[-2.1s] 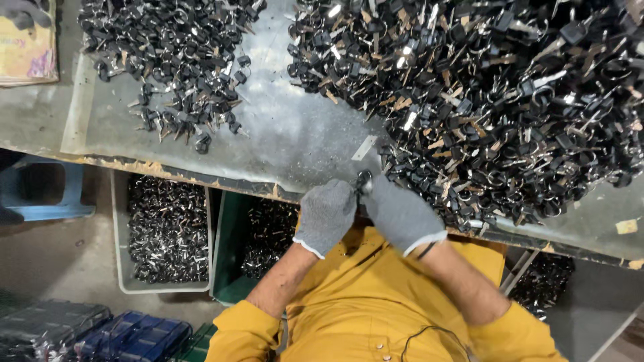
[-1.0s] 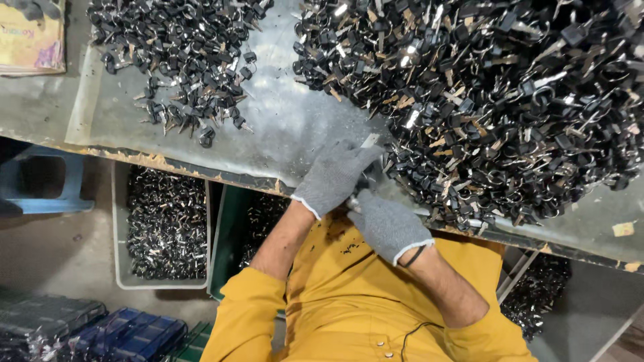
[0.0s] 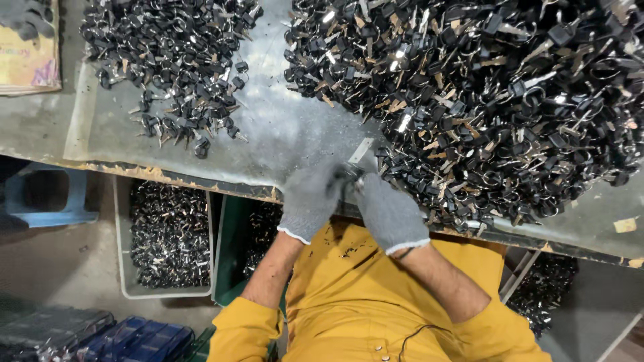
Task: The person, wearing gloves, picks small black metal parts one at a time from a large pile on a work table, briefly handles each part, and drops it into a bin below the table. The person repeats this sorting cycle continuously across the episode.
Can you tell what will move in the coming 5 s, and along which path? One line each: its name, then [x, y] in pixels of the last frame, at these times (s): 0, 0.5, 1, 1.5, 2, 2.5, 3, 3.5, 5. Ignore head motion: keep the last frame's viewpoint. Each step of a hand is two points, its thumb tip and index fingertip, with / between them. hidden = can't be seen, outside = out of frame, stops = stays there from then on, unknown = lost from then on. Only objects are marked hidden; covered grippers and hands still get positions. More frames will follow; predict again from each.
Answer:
black-headed keys on a ring: [349, 174] [373, 170] [368, 183] [359, 178] [360, 179] [359, 176] [355, 182] stops
small metal hand tool: [358, 185] [378, 185] [378, 193] [374, 190] [369, 188] [364, 185] [355, 189] [360, 197] [369, 195]
left hand: [330, 179]/[331, 164] [357, 173]/[369, 159] [363, 179]/[370, 170] [346, 187]/[352, 169] [352, 189]/[352, 175] [348, 190]/[351, 181] [342, 191]/[351, 174] [345, 190]/[344, 171] [348, 188]/[342, 177]
right hand: [360, 193]/[373, 193] [376, 200]/[391, 197] [378, 205]/[390, 198] [363, 196]/[373, 191] [371, 200]/[377, 166] [364, 196]/[377, 191] [354, 199]/[366, 193] [373, 207]/[376, 184] [365, 207]/[380, 198]

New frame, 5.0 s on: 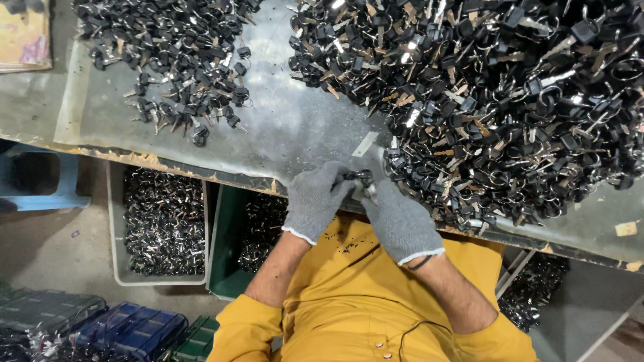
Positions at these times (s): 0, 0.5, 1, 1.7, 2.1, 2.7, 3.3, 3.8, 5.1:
black-headed keys on a ring: [357, 177] [359, 174] [357, 168] [361, 182] [356, 182] [236, 117] stops
small metal hand tool: [370, 190] [369, 183] [369, 175] [360, 187] [356, 193] [365, 190] [374, 186] hidden [367, 184]
left hand: [350, 182]/[344, 171] [347, 181]/[348, 182] [345, 182]/[344, 163] [348, 187]/[345, 185] [346, 193]/[341, 194] [385, 165]/[385, 155] [350, 184]/[347, 154] [347, 181]/[350, 175] [350, 187]/[344, 189]
right hand: [366, 202]/[382, 194] [366, 188]/[378, 184] [368, 187]/[384, 186] [366, 201]/[376, 180] [358, 205]/[368, 199] [364, 210]/[375, 200] [371, 201]/[380, 184] [367, 190]/[376, 184] [368, 194]/[381, 188]

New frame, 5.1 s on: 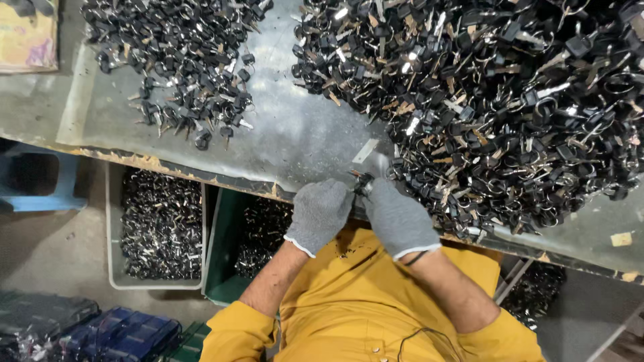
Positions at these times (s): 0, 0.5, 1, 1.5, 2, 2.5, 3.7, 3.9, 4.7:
small metal hand tool: [366, 190] [354, 207] [358, 189] [372, 184] [368, 191] [365, 196] [379, 207] [366, 196] [365, 196]
left hand: [349, 193]/[343, 195] [348, 173]/[347, 159] [347, 188]/[344, 181] [345, 189]/[346, 182] [341, 187]/[351, 167] [347, 192]/[343, 190] [369, 181]/[363, 169] [353, 190]/[347, 174] [355, 186]/[358, 174]
right hand: [367, 200]/[380, 195] [352, 215]/[363, 172] [357, 203]/[371, 194] [363, 191]/[376, 161] [356, 196]/[370, 194] [364, 210]/[375, 204] [377, 221]/[388, 194] [366, 208]/[376, 200] [369, 202]/[380, 200]

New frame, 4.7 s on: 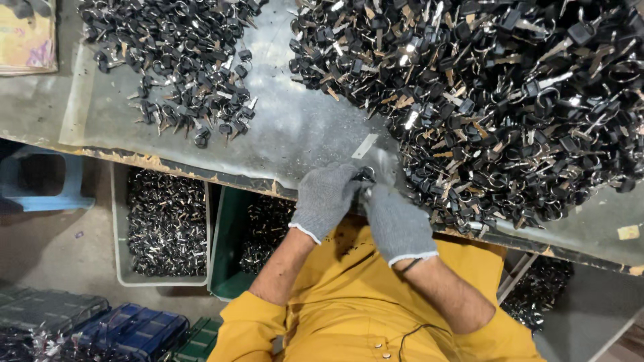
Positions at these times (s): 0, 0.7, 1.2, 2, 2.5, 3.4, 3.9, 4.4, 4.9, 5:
small metal hand tool: [366, 192] [368, 189] [369, 186] [370, 195] [374, 191] [375, 190] [376, 183] [376, 183] hidden hidden
left hand: [355, 182]/[358, 170] [350, 186]/[357, 164] [350, 187]/[354, 182] [354, 198]/[353, 196] [353, 196]/[352, 199] [354, 186]/[352, 168] [351, 185]/[352, 182] [353, 184]/[354, 179] [354, 183]/[363, 172] [351, 185]/[365, 173]
right hand: [370, 198]/[382, 195] [372, 197]/[375, 186] [370, 197]/[390, 165] [370, 203]/[378, 198] [372, 200]/[391, 160] [372, 205]/[385, 169] [369, 190]/[383, 158] [372, 192]/[385, 169] [374, 201]/[382, 193] [367, 203]/[378, 191]

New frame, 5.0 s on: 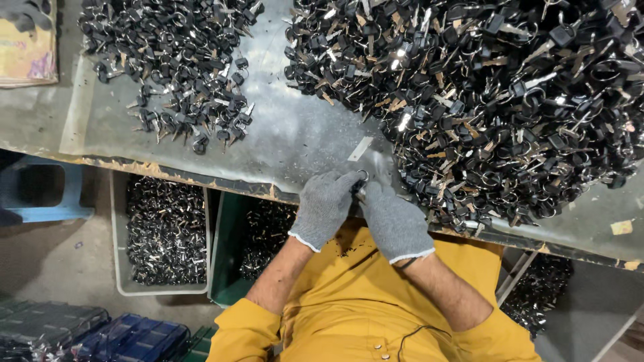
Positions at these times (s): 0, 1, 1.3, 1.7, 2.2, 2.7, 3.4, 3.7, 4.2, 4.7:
black-headed keys on a ring: [358, 182] [360, 191] [359, 184] [360, 182] [240, 136] stops
black-headed keys on a ring: hidden hidden hidden hidden [320, 99] [343, 162] [359, 179] stops
small metal hand tool: hidden [368, 201] [368, 197] [367, 192] [357, 187] [361, 198] [367, 195] [365, 193] [362, 191] [359, 188]
left hand: [348, 188]/[361, 175] [349, 197]/[345, 195] [348, 195]/[341, 194] [353, 198]/[344, 201] [334, 102]/[314, 86] [340, 177]/[337, 151] [351, 186]/[344, 163] [345, 189]/[347, 180] [349, 188]/[351, 181] [345, 189]/[353, 172]
right hand: [365, 205]/[375, 193] [368, 207]/[382, 204] [370, 210]/[383, 208] [374, 197]/[389, 166] [354, 198]/[368, 179] [361, 210]/[375, 200] [365, 204]/[383, 160] [363, 197]/[374, 192] [363, 191]/[371, 185] [355, 202]/[367, 198]

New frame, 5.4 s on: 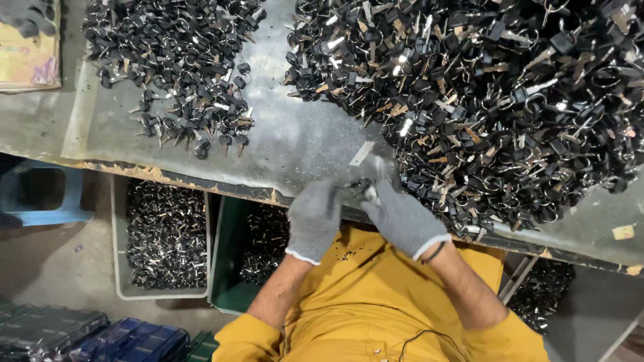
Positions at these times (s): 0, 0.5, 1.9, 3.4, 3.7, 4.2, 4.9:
black-headed keys on a ring: [358, 187] [367, 177] [240, 141] stops
small metal hand tool: [370, 194] [373, 199] [375, 198] [367, 198] [356, 214] [365, 195] hidden
left hand: [345, 191]/[339, 188] [356, 187]/[350, 173] [358, 194]/[347, 166] [355, 205]/[347, 205] [363, 184]/[362, 166] [355, 194]/[353, 188] [351, 191]/[355, 185]
right hand: [366, 207]/[382, 174] [368, 213]/[383, 179] [372, 209]/[384, 170] [357, 216]/[364, 208] [359, 229]/[370, 218] [363, 208]/[377, 194] [369, 195]/[376, 194]

